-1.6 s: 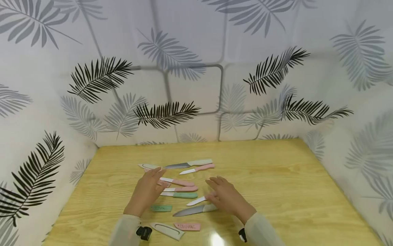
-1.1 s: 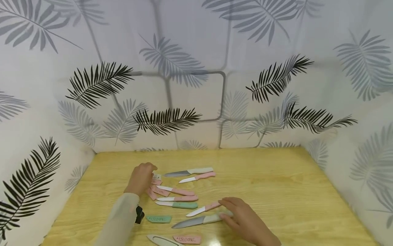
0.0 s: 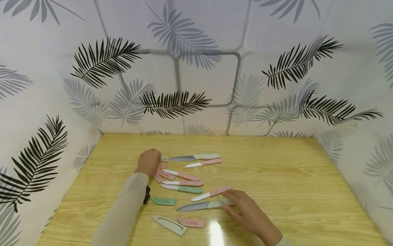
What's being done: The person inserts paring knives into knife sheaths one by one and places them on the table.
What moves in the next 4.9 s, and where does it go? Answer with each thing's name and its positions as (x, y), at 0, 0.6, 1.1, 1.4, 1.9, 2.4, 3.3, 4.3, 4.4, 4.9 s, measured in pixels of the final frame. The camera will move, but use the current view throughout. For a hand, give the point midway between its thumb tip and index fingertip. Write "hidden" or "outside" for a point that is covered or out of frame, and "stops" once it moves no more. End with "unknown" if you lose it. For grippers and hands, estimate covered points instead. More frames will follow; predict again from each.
cream-handled knife with steel blade: (196, 156) (196, 156) (196, 156) (196, 156) (196, 156) (197, 157) (196, 157) (200, 153) (201, 153) (213, 175)
cream knife sheath: (163, 159) (165, 160) (167, 158) (167, 166) (160, 187) (164, 185) (160, 186) (164, 186) (164, 186) (169, 185)
left hand: (164, 157) (164, 159) (166, 157) (167, 163) (162, 184) (165, 183) (163, 185) (166, 185) (166, 183) (169, 180)
right hand: (221, 193) (219, 194) (218, 186) (213, 169) (209, 156) (209, 155) (204, 156) (206, 157) (209, 156) (225, 178)

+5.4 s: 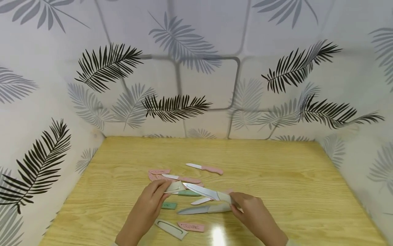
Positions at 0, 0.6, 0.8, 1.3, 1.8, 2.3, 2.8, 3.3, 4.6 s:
cream-handled knife with steel blade: (219, 195) (220, 201) (220, 201) (222, 201) (216, 204) (205, 206) (205, 208) (212, 216) (249, 193)
cream knife sheath: (174, 187) (175, 189) (174, 190) (175, 191) (185, 199) (190, 203) (194, 206) (201, 211) (244, 177)
left hand: (173, 182) (175, 184) (175, 184) (175, 185) (183, 193) (187, 197) (191, 199) (198, 201) (186, 204)
right hand: (228, 194) (229, 200) (229, 200) (232, 199) (232, 204) (220, 206) (217, 208) (214, 210) (247, 192)

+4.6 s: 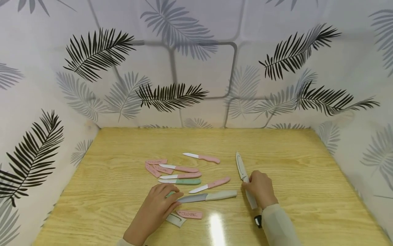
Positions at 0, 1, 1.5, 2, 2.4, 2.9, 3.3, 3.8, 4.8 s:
pink knife sheath: (157, 161) (157, 161) (157, 161) (163, 158) (163, 158) (163, 157) (163, 155) (160, 171) (164, 171)
left hand: (184, 193) (164, 166) (166, 161) (163, 159) (163, 160) (161, 157) (162, 158) (164, 171) (168, 170)
right hand: (244, 180) (241, 171) (239, 169) (246, 169) (243, 169) (240, 171) (226, 163) (210, 155) (207, 158)

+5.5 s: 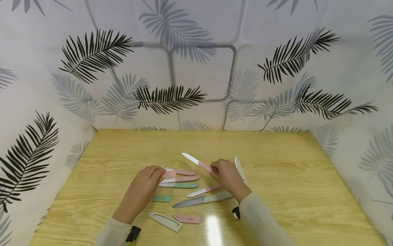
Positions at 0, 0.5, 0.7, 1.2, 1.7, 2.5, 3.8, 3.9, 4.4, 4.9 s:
pink paring knife with white blade: (202, 165) (207, 180) (207, 184) (208, 186) (204, 188) (202, 189) (257, 182) (256, 183) stops
pink knife sheath: (168, 174) (172, 173) (176, 174) (178, 176) (184, 185) (188, 187) (251, 169) stops
left hand: (168, 171) (172, 170) (175, 171) (178, 173) (186, 178) (189, 181) (167, 172) (167, 172) (164, 174) (158, 178)
right hand: (210, 169) (216, 183) (216, 186) (217, 189) (214, 186) (211, 188) (257, 186) stops

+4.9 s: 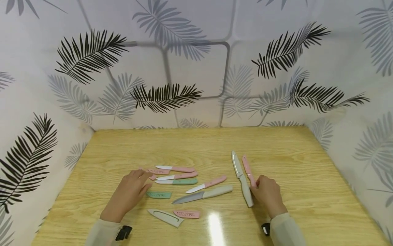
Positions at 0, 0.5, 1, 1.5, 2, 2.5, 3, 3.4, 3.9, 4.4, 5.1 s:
pink knife sheath: (151, 176) (151, 176) (152, 175) (152, 176) (150, 174) (148, 174) (137, 177) (129, 182) (128, 185) (124, 184) (119, 182)
left hand: (157, 176) (156, 174) (153, 172) (153, 175) (152, 173) (154, 170) (153, 173) (151, 179) (153, 180) (152, 180) (149, 180)
right hand: (251, 181) (250, 179) (246, 190) (247, 192) (246, 192) (233, 186) (202, 167) (190, 164) (180, 165) stops

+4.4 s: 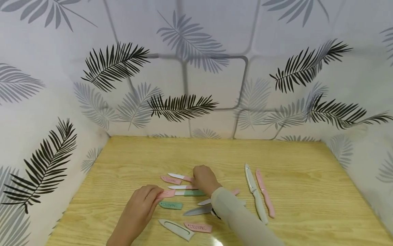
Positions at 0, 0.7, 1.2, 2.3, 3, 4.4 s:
pink paring knife with white blade: (187, 178) (188, 178) (194, 175) (222, 209) (220, 210) (218, 215)
pink knife sheath: (166, 193) (162, 193) (164, 192) (188, 197) (187, 200) (205, 210)
left hand: (166, 189) (163, 188) (165, 187) (189, 191) (188, 193) (202, 200)
right hand: (195, 176) (195, 176) (203, 177) (231, 208) (230, 209) (221, 210)

